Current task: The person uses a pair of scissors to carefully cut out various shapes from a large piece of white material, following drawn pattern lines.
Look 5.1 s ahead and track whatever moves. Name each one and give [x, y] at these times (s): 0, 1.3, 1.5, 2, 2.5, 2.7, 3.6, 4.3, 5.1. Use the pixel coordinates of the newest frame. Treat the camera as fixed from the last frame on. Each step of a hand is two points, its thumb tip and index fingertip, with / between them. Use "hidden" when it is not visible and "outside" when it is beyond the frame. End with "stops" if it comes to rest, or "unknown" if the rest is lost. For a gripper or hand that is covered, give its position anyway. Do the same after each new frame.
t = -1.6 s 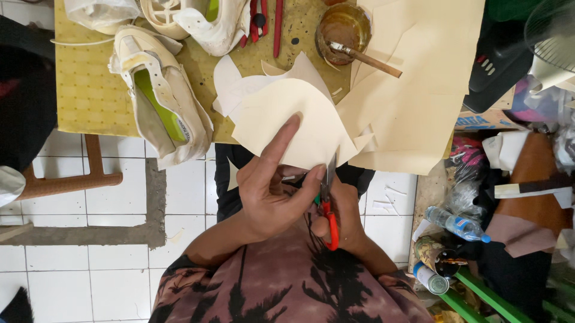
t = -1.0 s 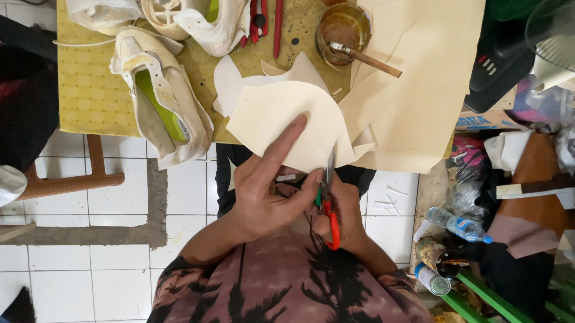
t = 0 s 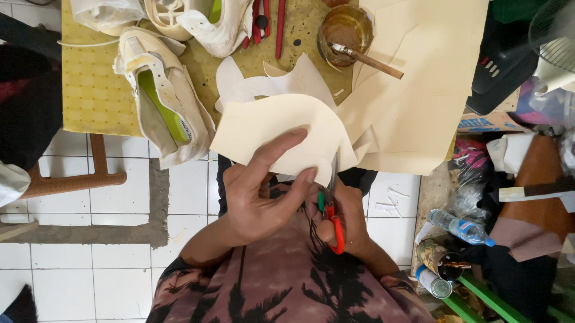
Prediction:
scissors with red and green handles: [330, 206] [331, 209] [330, 210] [328, 210] [329, 209] [329, 209] [334, 216] [334, 219] [337, 223]
rounded cream pattern piece: [283, 135] [297, 121] [299, 119] [298, 119] [307, 124] [308, 123] [310, 137] [313, 150] [314, 156]
left hand: [313, 173]/[302, 142] [301, 172]/[287, 126] [300, 171]/[289, 128] [294, 173]/[285, 121] [298, 175]/[304, 130] [298, 176]/[303, 128] [310, 175]/[311, 138] [317, 183]/[313, 147] [316, 179]/[306, 152]
right hand: [326, 238]/[308, 198] [335, 247]/[317, 223] [330, 248]/[319, 226] [327, 248]/[323, 230] [333, 249]/[314, 217] [329, 248]/[312, 216] [335, 248]/[323, 225] [334, 246]/[320, 224] [341, 256]/[323, 228]

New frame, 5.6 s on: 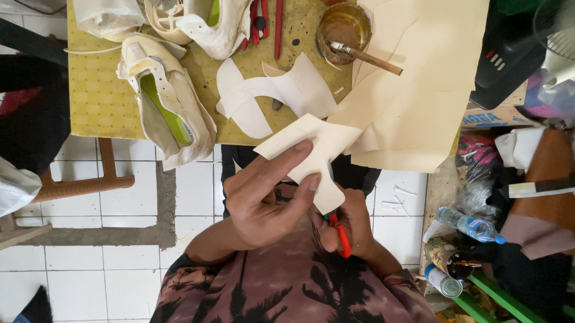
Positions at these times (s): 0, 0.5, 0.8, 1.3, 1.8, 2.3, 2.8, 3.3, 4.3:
scissors with red and green handles: [334, 220] [335, 222] [345, 235] [342, 215] [339, 207] [340, 207] [340, 206] stops
rounded cream pattern piece: [311, 157] [313, 161] [321, 169] [316, 173] [309, 166] [313, 167] [313, 169] [313, 171] [305, 174]
left hand: [314, 179]/[301, 155] [321, 184]/[306, 160] [325, 187]/[311, 164] [321, 190]/[317, 162] [311, 193]/[320, 173] [306, 193]/[321, 173] [301, 197]/[324, 175] [300, 200]/[324, 176] [284, 206]/[315, 182]
right hand: [332, 251]/[325, 230] [335, 250]/[326, 226] [338, 250]/[329, 232] [340, 245]/[333, 218] [342, 244]/[321, 211] [343, 245]/[326, 223] [345, 246]/[328, 222] [343, 244]/[330, 221] [340, 237]/[323, 211]

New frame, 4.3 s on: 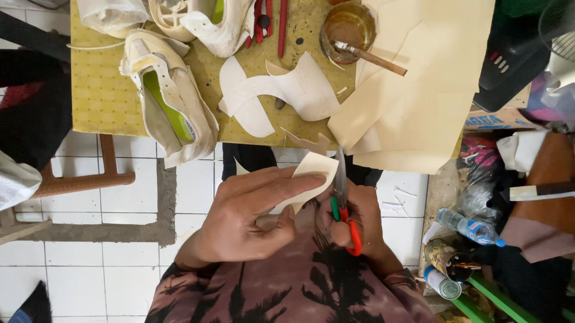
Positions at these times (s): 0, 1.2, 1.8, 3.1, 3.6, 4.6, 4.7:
scissors with red and green handles: [342, 205] [360, 172] [391, 163] [409, 163] [406, 173] [344, 208] [343, 208]
rounded cream pattern piece: [311, 178] [247, 93] stops
angular cream pattern piece: [306, 88] [309, 85] [330, 181] [350, 138] [351, 134] [309, 110] [307, 112]
left hand: [287, 208]/[318, 184] [295, 95]/[281, 55] [314, 183]/[311, 190] [308, 189]/[280, 119] [356, 189]/[344, 133] [326, 166]/[319, 107] [326, 167]/[317, 108]
right hand: [343, 240]/[325, 213] [338, 178]/[343, 171] [397, 191]/[374, 151] [391, 148]/[415, 149] [366, 164]/[387, 149] [342, 246]/[321, 206] [343, 247]/[321, 206]

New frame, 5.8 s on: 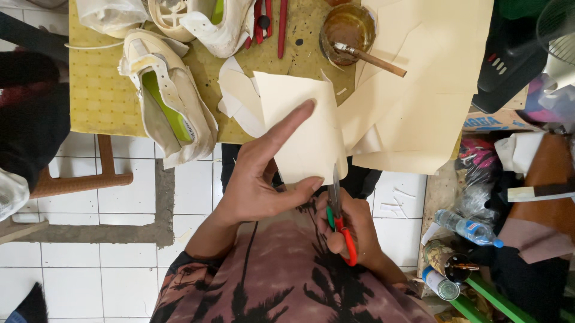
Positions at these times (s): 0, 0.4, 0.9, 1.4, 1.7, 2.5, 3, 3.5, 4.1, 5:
scissors with red and green handles: [338, 215] [337, 214] [336, 212] [337, 205] [340, 192] [335, 130] [349, 102] [381, 128] [322, 182] [320, 197]
angular cream pattern piece: [303, 128] [307, 131] [308, 139] [313, 146] [315, 138] [314, 94] [299, 107] [302, 118] [286, 124] [278, 130]
cream offcut with a curved edge: hidden hidden hidden hidden hidden hidden [304, 43] [276, 52] stops
left hand: [320, 181]/[307, 113] [320, 185]/[310, 116] [322, 175]/[316, 126] [329, 179]/[322, 121] [331, 171]/[326, 109] [319, 127]/[332, 48] [307, 132]/[309, 60] [262, 118]/[239, 72] [310, 147]/[291, 122] [308, 159]/[294, 125]
right hand: [341, 252]/[322, 219] [336, 249]/[323, 220] [333, 247]/[321, 219] [334, 237]/[320, 210] [340, 219]/[315, 179] [332, 150]/[315, 129] [339, 105]/[333, 106] [343, 133]/[369, 122] [319, 206]/[302, 153] [315, 233]/[299, 192]

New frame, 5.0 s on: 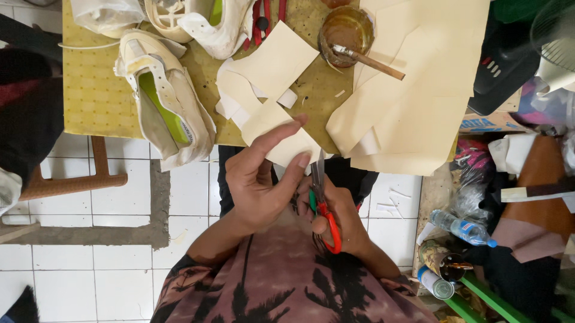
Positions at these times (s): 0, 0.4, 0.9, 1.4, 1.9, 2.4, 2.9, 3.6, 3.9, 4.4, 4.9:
angular cream pattern piece: [280, 136] [281, 137] [276, 134] [275, 134] [274, 133] [270, 130] [270, 130] [294, 146] [278, 121] [282, 123] [291, 129]
left hand: [310, 166]/[296, 132] [303, 164]/[289, 119] [308, 165]/[287, 112] [307, 168]/[290, 114] [307, 167]/[288, 112] [306, 168]/[285, 112] [306, 170]/[286, 114] [305, 166]/[293, 141] [310, 168]/[286, 127] [311, 170]/[281, 125] [311, 178]/[291, 130]
right hand: [316, 239]/[299, 197] [316, 244]/[303, 203] [323, 235]/[307, 207] [326, 239]/[307, 208] [324, 239]/[306, 206] [322, 239]/[307, 207] [322, 242]/[308, 207] [327, 237]/[311, 208] [324, 237]/[306, 204] [326, 235]/[308, 206] [329, 238]/[319, 214]

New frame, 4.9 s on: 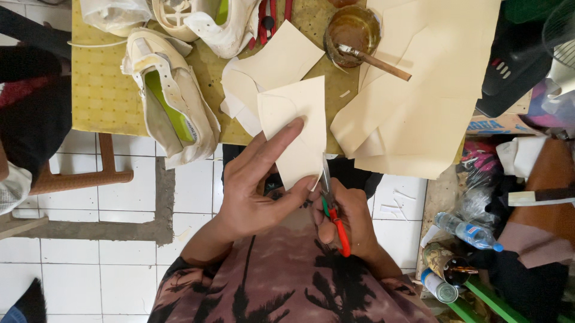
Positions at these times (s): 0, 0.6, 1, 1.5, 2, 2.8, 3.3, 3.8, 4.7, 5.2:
scissors with red and green handles: [331, 206] [326, 208] [327, 209] [328, 207] [328, 205] [329, 209] [333, 214] [333, 217] [341, 230] [337, 226]
angular cream pattern piece: [295, 130] [296, 139] [304, 143] [307, 146] [310, 146] [311, 153] [312, 165] [311, 166] [319, 175] [316, 172]
left hand: [314, 179]/[294, 131] [310, 173]/[290, 129] [309, 179]/[302, 133] [309, 181]/[308, 137] [310, 183]/[316, 138] [318, 187]/[315, 145] [309, 182]/[310, 149] [312, 184]/[310, 149] [325, 193]/[313, 154] [322, 191]/[310, 152]
right hand: [331, 241]/[322, 216] [327, 244]/[316, 212] [329, 247]/[312, 210] [330, 246]/[316, 209] [330, 241]/[309, 206] [331, 244]/[318, 215] [341, 251]/[305, 206] [334, 247]/[314, 215] [345, 253]/[320, 230] [333, 246]/[320, 226]

